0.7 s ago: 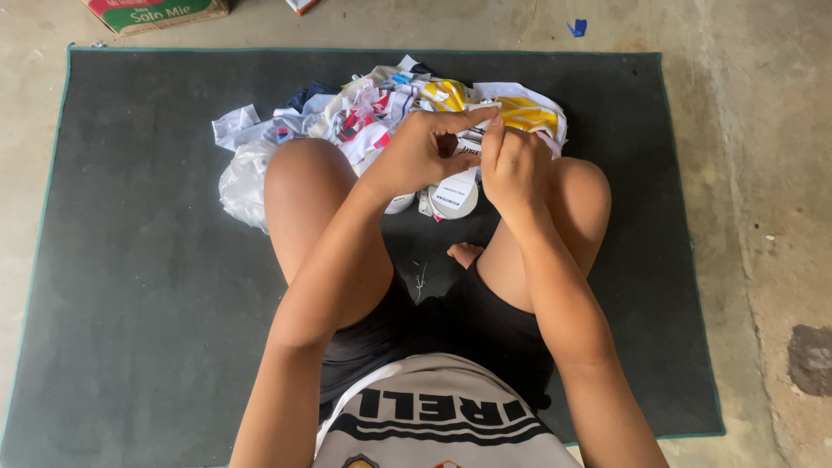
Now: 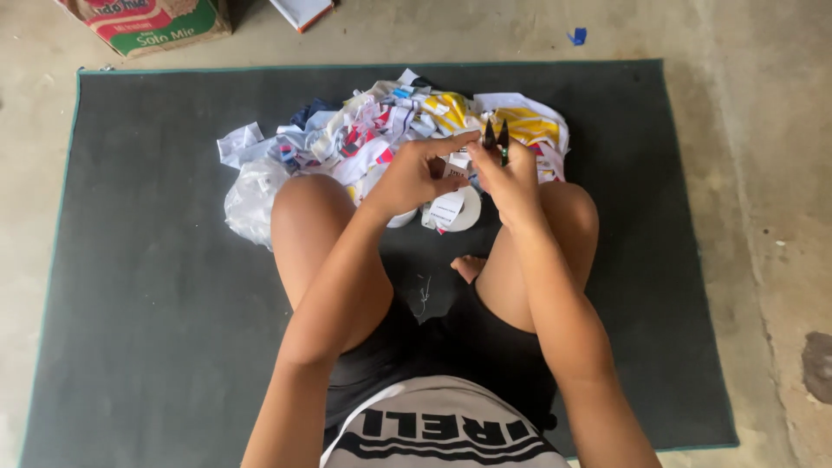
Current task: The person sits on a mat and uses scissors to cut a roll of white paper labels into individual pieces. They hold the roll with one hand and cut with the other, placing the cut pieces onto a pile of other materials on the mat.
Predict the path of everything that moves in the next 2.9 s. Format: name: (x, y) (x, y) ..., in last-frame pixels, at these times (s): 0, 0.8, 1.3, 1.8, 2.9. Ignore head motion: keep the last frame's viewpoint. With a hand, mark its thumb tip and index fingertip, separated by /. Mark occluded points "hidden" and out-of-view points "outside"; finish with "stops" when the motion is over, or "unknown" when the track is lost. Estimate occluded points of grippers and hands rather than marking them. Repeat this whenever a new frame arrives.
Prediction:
white label strip from roll: (458, 166) (469, 143) (463, 145) (464, 134) (439, 118)
small cut white label: (465, 138) (398, 181) (380, 192) (388, 189) hidden
left hand: (462, 185)/(474, 141) (379, 199)/(381, 190) (380, 189)/(374, 184) (400, 164)/(384, 145) (432, 117)/(421, 68)

